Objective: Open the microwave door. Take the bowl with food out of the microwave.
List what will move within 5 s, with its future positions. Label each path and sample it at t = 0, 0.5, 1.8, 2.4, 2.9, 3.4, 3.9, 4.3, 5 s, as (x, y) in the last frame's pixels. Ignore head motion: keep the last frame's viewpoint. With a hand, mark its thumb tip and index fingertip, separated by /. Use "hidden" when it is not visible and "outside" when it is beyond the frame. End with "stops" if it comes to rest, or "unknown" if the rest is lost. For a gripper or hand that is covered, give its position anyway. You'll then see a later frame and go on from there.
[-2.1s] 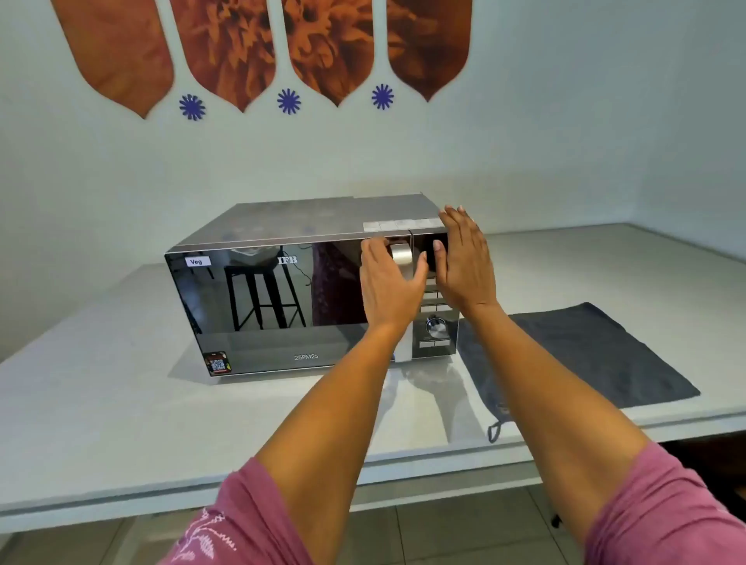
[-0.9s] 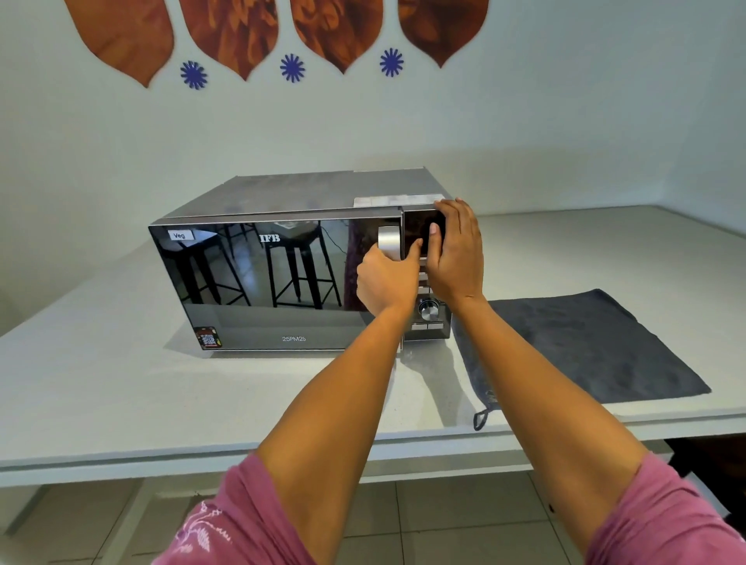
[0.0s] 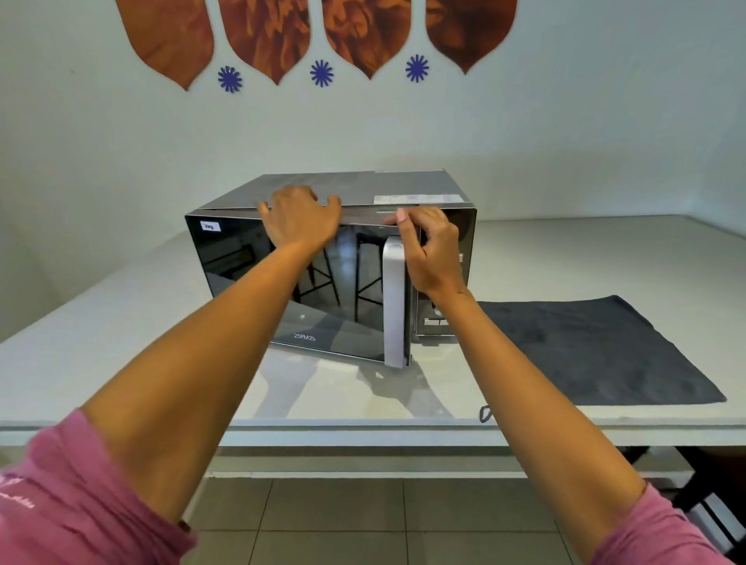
microwave door with silver handle: (305, 285) (281, 313) (156, 359) (138, 354) (120, 359) stops
glass bowl with orange food: hidden hidden (325, 266) (325, 266) (325, 266) (325, 266) (328, 265) (327, 264) (336, 279)
left hand: (327, 199)/(302, 200) (290, 234)/(248, 229) (179, 257)/(128, 219) (165, 243)/(99, 205) (267, 268)/(238, 244) (291, 252)/(285, 261) (287, 243)/(301, 256) (288, 241)/(305, 256) (295, 257)/(307, 265)
right hand: (404, 213)/(389, 224) (345, 234)/(320, 255) outside (132, 361)/(124, 312) (276, 305)/(275, 289) (357, 259)/(340, 268) (368, 237)/(354, 248) (365, 241)/(344, 249) (376, 263)/(361, 273)

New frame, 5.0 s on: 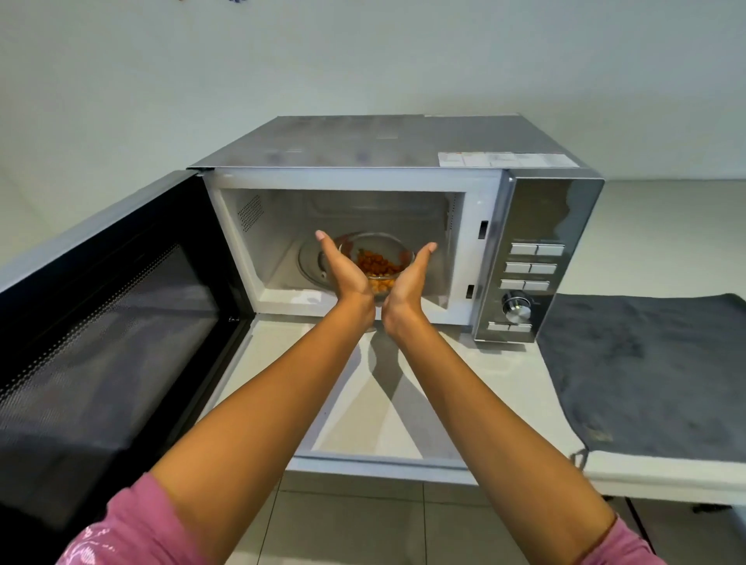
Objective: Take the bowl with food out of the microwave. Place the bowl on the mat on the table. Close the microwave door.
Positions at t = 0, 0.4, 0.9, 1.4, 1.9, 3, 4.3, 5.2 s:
microwave door with silver handle: (107, 350) (107, 350) (107, 350) (107, 350) (107, 350) (107, 350) (169, 347) (301, 327)
glass bowl with orange food: (375, 264) (415, 315) (537, 355) (660, 362) (706, 347) (703, 355) stops
left hand: (323, 237)/(337, 242) (358, 283)/(395, 283) (484, 318)/(510, 316) (617, 319)/(628, 321) (662, 306)/(660, 312) (644, 271)/(623, 248) (105, 280)/(65, 262) (325, 266)/(261, 211)
right hand: (432, 246)/(405, 254) (480, 296)/(446, 297) (628, 349)/(571, 337) outside/(700, 352) outside outside (78, 255)/(31, 235) (307, 181)/(260, 199)

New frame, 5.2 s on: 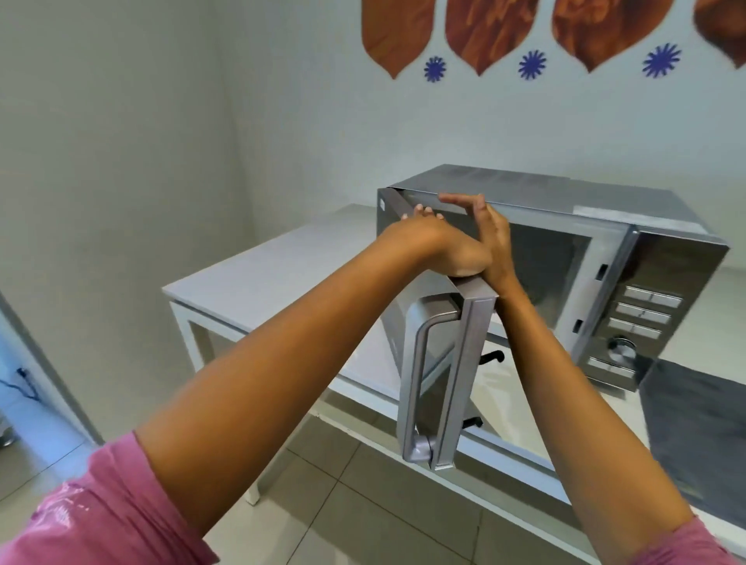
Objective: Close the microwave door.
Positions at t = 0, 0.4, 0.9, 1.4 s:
microwave door with silver handle: (417, 320) (455, 303) (458, 275) (461, 264)
left hand: (474, 252)/(439, 215) (541, 233)/(533, 219) (545, 215)/(557, 194) (557, 203)/(552, 184)
right hand: (477, 200)/(442, 207) (557, 193)/(523, 201) (545, 216)/(557, 211) (572, 207)/(602, 197)

